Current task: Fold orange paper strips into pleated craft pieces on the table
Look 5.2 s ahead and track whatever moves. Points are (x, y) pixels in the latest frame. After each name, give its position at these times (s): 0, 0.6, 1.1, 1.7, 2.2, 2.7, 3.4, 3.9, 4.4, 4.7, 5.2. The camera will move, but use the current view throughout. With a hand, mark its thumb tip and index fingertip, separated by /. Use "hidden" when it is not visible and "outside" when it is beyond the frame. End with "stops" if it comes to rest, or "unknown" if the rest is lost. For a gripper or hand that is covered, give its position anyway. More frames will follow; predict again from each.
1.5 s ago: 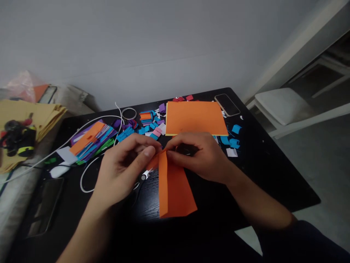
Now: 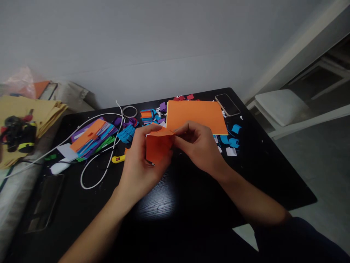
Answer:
folded orange paper strip: (159, 143) (156, 140) (158, 130) (151, 136) (150, 139) (156, 133) (152, 135) (154, 136) (160, 148) (166, 165) (160, 154)
left hand: (169, 151)/(160, 129) (164, 145)/(162, 138) (162, 145)/(155, 137) (163, 146)/(161, 139) (162, 143)/(155, 132) (155, 150)/(148, 138) (150, 141)/(133, 137) (151, 142)/(147, 133) (160, 153)/(167, 146) (163, 161)/(179, 155) (161, 153)/(158, 142)
right hand: (166, 138)/(175, 137) (164, 144)/(174, 140) (166, 139)/(170, 136) (163, 149)/(166, 134) (163, 147)/(168, 133) (174, 137)/(177, 125) (169, 143)/(171, 128) (171, 139)/(175, 130) (168, 141)/(173, 133) (171, 136)/(173, 131) (168, 142)/(172, 135)

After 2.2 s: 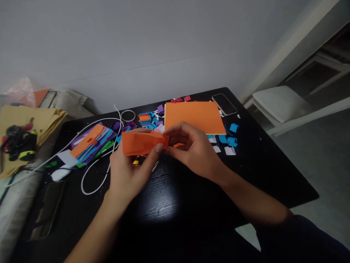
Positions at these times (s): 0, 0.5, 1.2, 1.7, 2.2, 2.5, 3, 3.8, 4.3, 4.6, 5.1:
folded orange paper strip: (146, 142) (152, 136) (148, 139) (149, 140) (156, 151) (162, 168) (156, 157) (158, 165) (159, 156) (160, 167) (159, 167)
left hand: (159, 145)/(152, 135) (152, 153)/(144, 141) (146, 144)/(128, 142) (147, 145)/(142, 137) (156, 156)/(162, 149) (160, 164)/(174, 157) (158, 155)/(153, 145) (155, 160)/(163, 151) (122, 146)/(128, 131) (159, 150)/(160, 145) (155, 148)/(154, 146)
right hand: (159, 149)/(164, 136) (170, 139)/(173, 127) (165, 146)/(166, 130) (167, 141)/(170, 133) (163, 144)/(169, 135) (167, 139)/(168, 133) (163, 145)/(167, 138) (164, 146)/(164, 139) (166, 142)/(164, 134) (162, 152)/(159, 146) (162, 155)/(156, 145)

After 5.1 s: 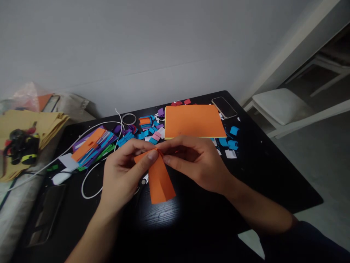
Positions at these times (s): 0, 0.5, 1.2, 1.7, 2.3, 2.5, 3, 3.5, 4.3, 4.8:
right hand: (162, 159)/(155, 150) (159, 160)/(156, 149) (161, 158)/(159, 150) (164, 154)/(159, 150) (161, 155)/(158, 151) (159, 158)/(159, 152) (161, 153)/(161, 149) (161, 153)/(162, 150) (159, 154)/(160, 151) (161, 152)/(160, 152)

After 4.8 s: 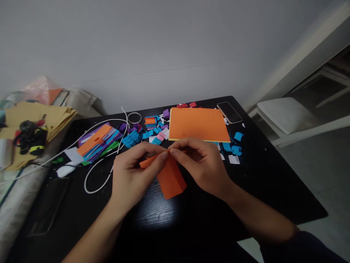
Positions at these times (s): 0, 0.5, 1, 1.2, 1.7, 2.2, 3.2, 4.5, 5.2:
folded orange paper strip: (169, 170) (169, 171) (172, 168) (173, 163) (170, 153) (150, 144) (173, 136) (164, 138) (163, 133)
left hand: (165, 153)/(166, 155) (165, 153)/(167, 155) (159, 146)/(167, 146) (154, 149)/(161, 137) (165, 155)/(164, 140) (160, 143)/(161, 142) (172, 152)/(164, 132) (172, 154)/(166, 154) (164, 147)/(169, 147)
right hand: (170, 152)/(168, 152) (171, 152)/(168, 152) (170, 147)/(172, 149) (172, 141)/(174, 143) (175, 144)/(170, 137) (167, 149)/(165, 142) (176, 138)/(183, 137) (166, 154)/(170, 150) (167, 156)/(163, 154)

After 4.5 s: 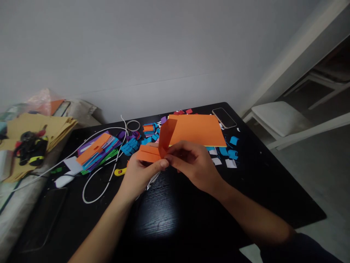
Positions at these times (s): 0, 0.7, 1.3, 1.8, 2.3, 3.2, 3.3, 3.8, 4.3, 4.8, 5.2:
folded orange paper strip: (161, 145) (160, 141) (147, 149) (156, 151) (161, 151) (162, 153) (164, 155) (168, 167) (167, 154) (166, 158) (166, 157)
left hand: (168, 160)/(164, 160) (161, 153)/(166, 153) (162, 153)/(161, 149) (163, 158)/(147, 139) (159, 159)/(156, 147) (162, 158)/(163, 151) (162, 162)/(163, 153) (159, 163)/(168, 159) (161, 160)/(156, 153) (161, 158)/(155, 153) (161, 159)/(162, 155)
right hand: (162, 160)/(167, 156) (164, 162)/(160, 160) (164, 163)/(157, 164) (168, 157)/(163, 145) (169, 155)/(167, 151) (166, 158)/(164, 149) (167, 158)/(164, 150) (169, 156)/(168, 148) (168, 157)/(172, 147) (167, 158)/(171, 150) (166, 162)/(168, 152)

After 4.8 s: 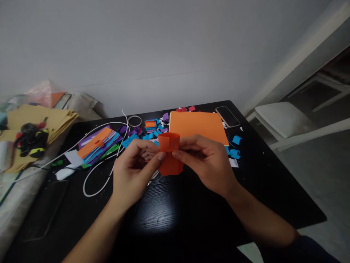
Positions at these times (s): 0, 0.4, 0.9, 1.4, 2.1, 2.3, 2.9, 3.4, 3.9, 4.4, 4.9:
left hand: (164, 154)/(158, 149) (164, 156)/(165, 152) (166, 156)/(165, 151) (165, 154)/(165, 151) (165, 156)/(165, 151) (166, 155)/(164, 150) (166, 155)/(163, 151) (164, 155)/(166, 153) (166, 154)/(166, 153) (166, 155)/(166, 157) (165, 155)/(166, 157)
right hand: (171, 154)/(174, 146) (169, 158)/(171, 148) (170, 154)/(172, 149) (171, 155)/(174, 148) (170, 155)/(171, 151) (171, 153)/(170, 149) (169, 157)/(168, 151) (169, 155)/(169, 153) (168, 155)/(166, 154) (167, 157)/(168, 156) (167, 157)/(170, 153)

